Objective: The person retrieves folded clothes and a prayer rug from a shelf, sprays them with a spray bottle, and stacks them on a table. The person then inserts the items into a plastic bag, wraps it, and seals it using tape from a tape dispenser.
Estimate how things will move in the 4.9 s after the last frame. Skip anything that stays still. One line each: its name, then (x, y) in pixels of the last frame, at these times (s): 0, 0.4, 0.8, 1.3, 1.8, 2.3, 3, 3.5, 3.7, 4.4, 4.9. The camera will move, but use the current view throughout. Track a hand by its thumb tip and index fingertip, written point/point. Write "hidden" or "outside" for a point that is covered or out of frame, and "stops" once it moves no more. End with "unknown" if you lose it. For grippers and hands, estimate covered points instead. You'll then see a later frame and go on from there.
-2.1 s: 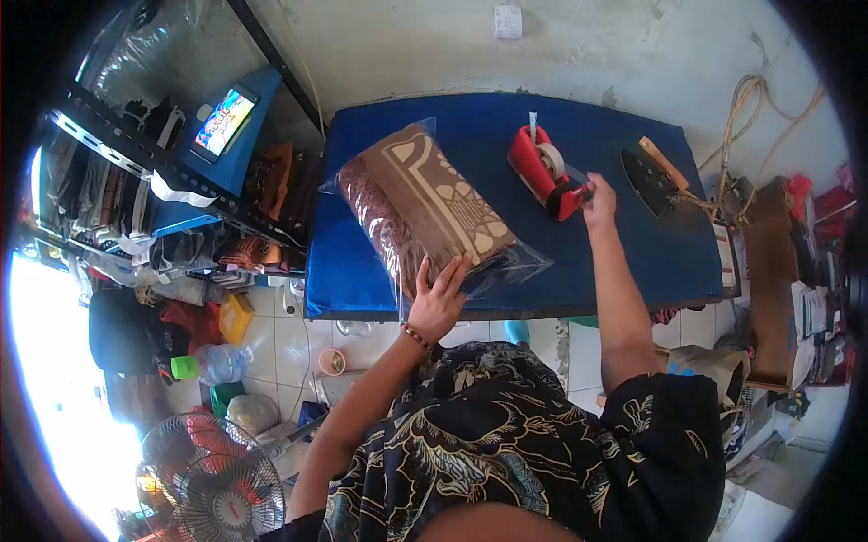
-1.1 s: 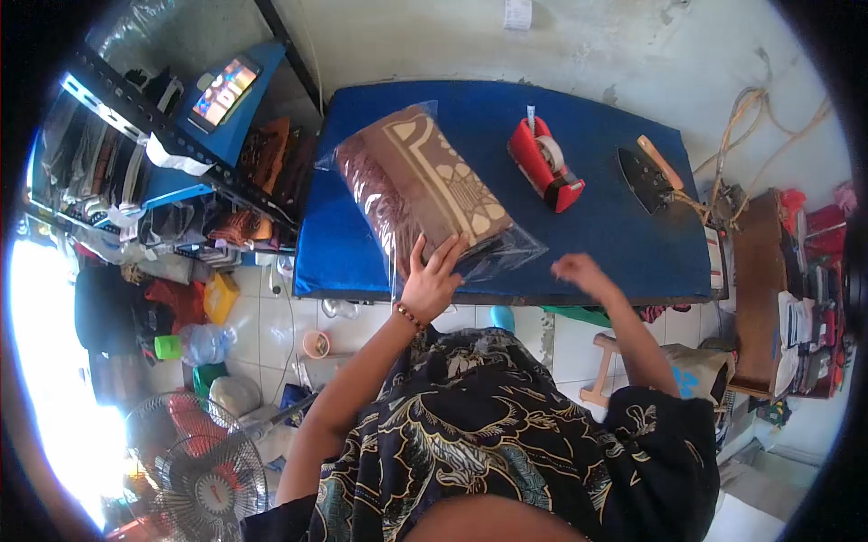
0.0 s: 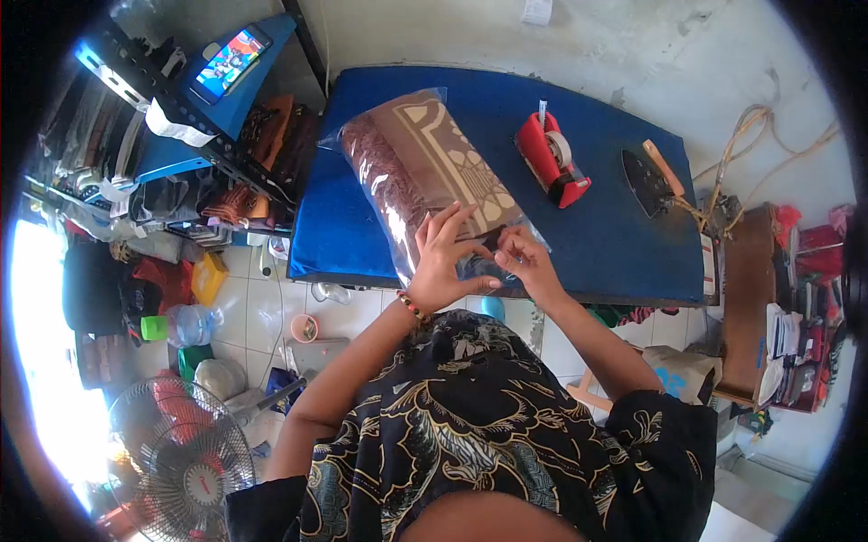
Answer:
left hand: (497, 286)/(485, 256) (489, 271)/(480, 256) (479, 257)/(474, 251) (478, 319)/(495, 281) (465, 297)/(468, 286) (478, 282)/(493, 252) (458, 230)/(462, 196) (441, 292)/(437, 277) (425, 283)/(419, 276) stops
right hand: (494, 257)/(507, 263) (488, 247)/(495, 262) (514, 239)/(512, 231) (540, 273)/(547, 269) (489, 300)/(492, 293) (486, 288)/(487, 285) (475, 236)/(478, 222) (575, 164)/(585, 166) (579, 167)/(578, 177) (586, 204)/(576, 212) (595, 196)/(588, 199)

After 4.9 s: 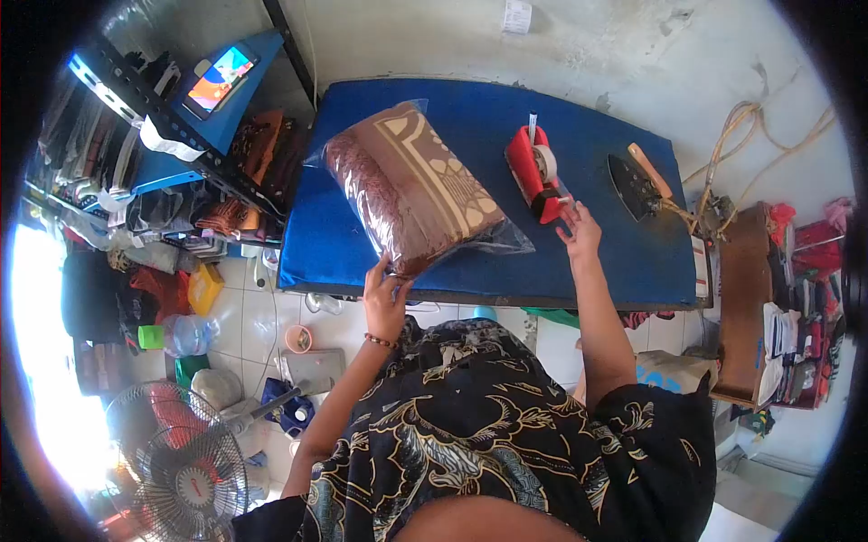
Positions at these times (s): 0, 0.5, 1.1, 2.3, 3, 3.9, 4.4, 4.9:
left hand: (408, 284)/(401, 281) (409, 282)/(401, 279) (403, 280)/(397, 275) (492, 245)/(500, 230) (476, 280)/(477, 274) (474, 260)/(474, 252) (475, 256)/(474, 251) (468, 260)/(472, 248)
right hand: (578, 200)/(572, 204) (539, 242)/(540, 255) (445, 245)/(447, 233) (514, 234)/(504, 235) (485, 264)/(487, 254) (566, 184)/(564, 194) (546, 228)/(547, 239) (468, 225)/(480, 222)

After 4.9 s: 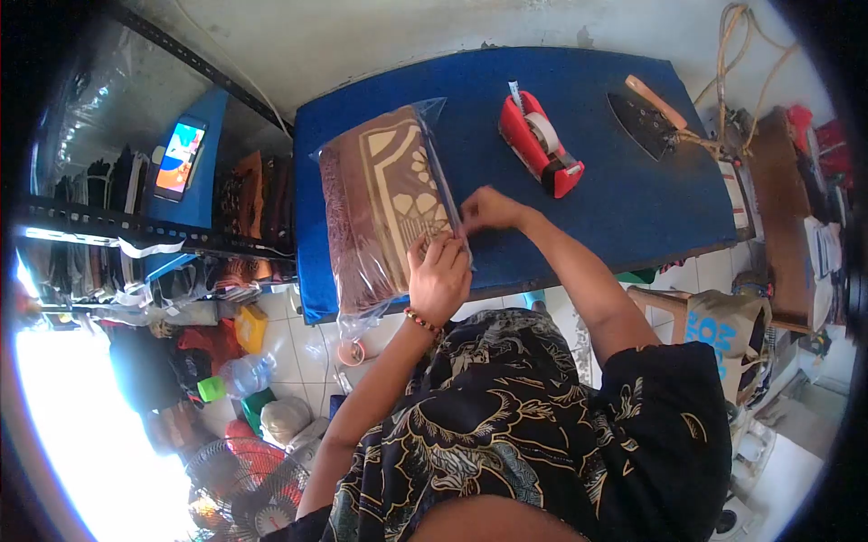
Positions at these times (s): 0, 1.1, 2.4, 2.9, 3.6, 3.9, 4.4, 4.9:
plastic bag with folded brown prayer rug and clothes: (388, 210) (386, 209) (372, 205) (367, 216) (378, 213) (380, 209) (391, 212) (388, 200)
left hand: (465, 268)/(466, 254) (442, 285)/(450, 242) (447, 144)/(451, 140) (456, 201)/(469, 189) (458, 205)/(469, 196) (469, 204)/(477, 190) (453, 154)/(425, 131) (505, 228)/(494, 212)
right hand: (464, 223)/(477, 215) (528, 233)/(535, 237) (467, 146)/(461, 141) (577, 142)/(574, 146) (483, 195)/(482, 218) (448, 249)/(450, 273) (588, 143)/(594, 149) (607, 169)/(606, 187)

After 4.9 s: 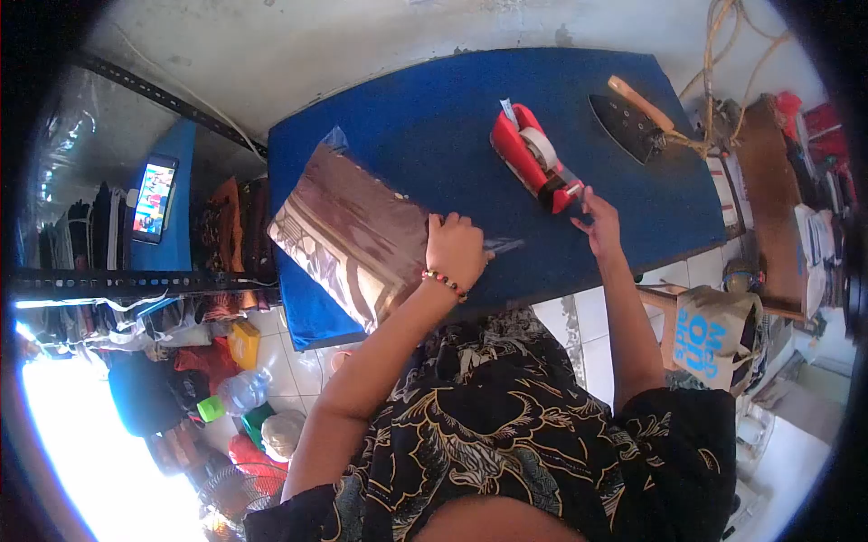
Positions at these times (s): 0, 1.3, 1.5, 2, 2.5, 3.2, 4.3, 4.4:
plastic bag with folded brown prayer rug and clothes: (364, 236) (355, 230) (356, 238) (361, 272) (353, 255) (350, 279) (354, 283) (357, 281)
left hand: (484, 257)/(473, 241) (444, 254)/(436, 226) (364, 215)/(329, 199) (358, 263)/(336, 218) (451, 217)/(444, 216) (465, 266)/(462, 267) (457, 270)/(451, 265) (458, 271)/(451, 265)
right hand: (590, 186)/(590, 205) (449, 263)/(453, 252) (440, 251)/(436, 245) (471, 235)/(454, 244) (477, 230)/(484, 197) (477, 249)/(474, 243) (599, 188)/(588, 194) (587, 203)/(580, 212)

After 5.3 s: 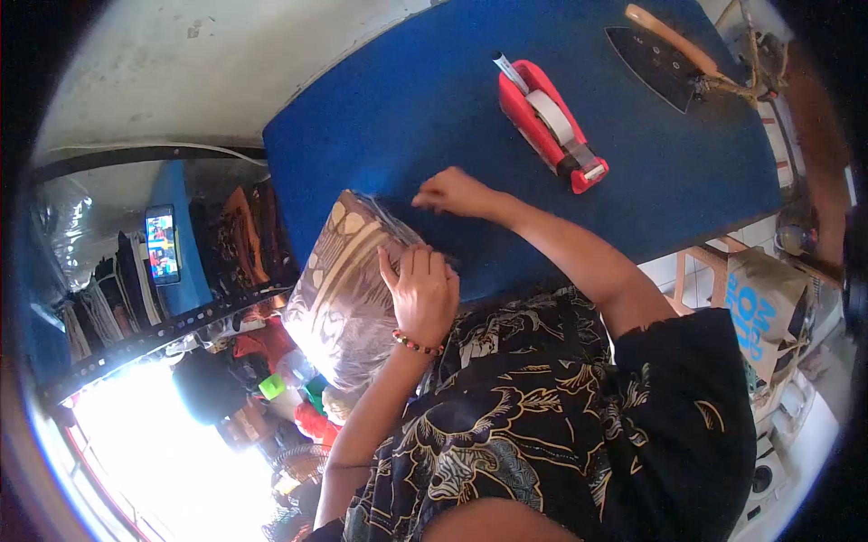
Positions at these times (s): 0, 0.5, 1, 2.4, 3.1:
plastic bag with folded brown prayer rug and clothes: (364, 285) (369, 284) (373, 273) (349, 283) (334, 252)
left hand: (448, 268)/(439, 259) (433, 239)/(423, 224) (333, 258)/(326, 237) (290, 294)/(279, 275) (350, 341)/(374, 318)
right hand: (425, 212)/(433, 202) (580, 107)/(589, 109) (615, 148)/(608, 163) (448, 298)/(443, 258) (354, 100)/(368, 67)

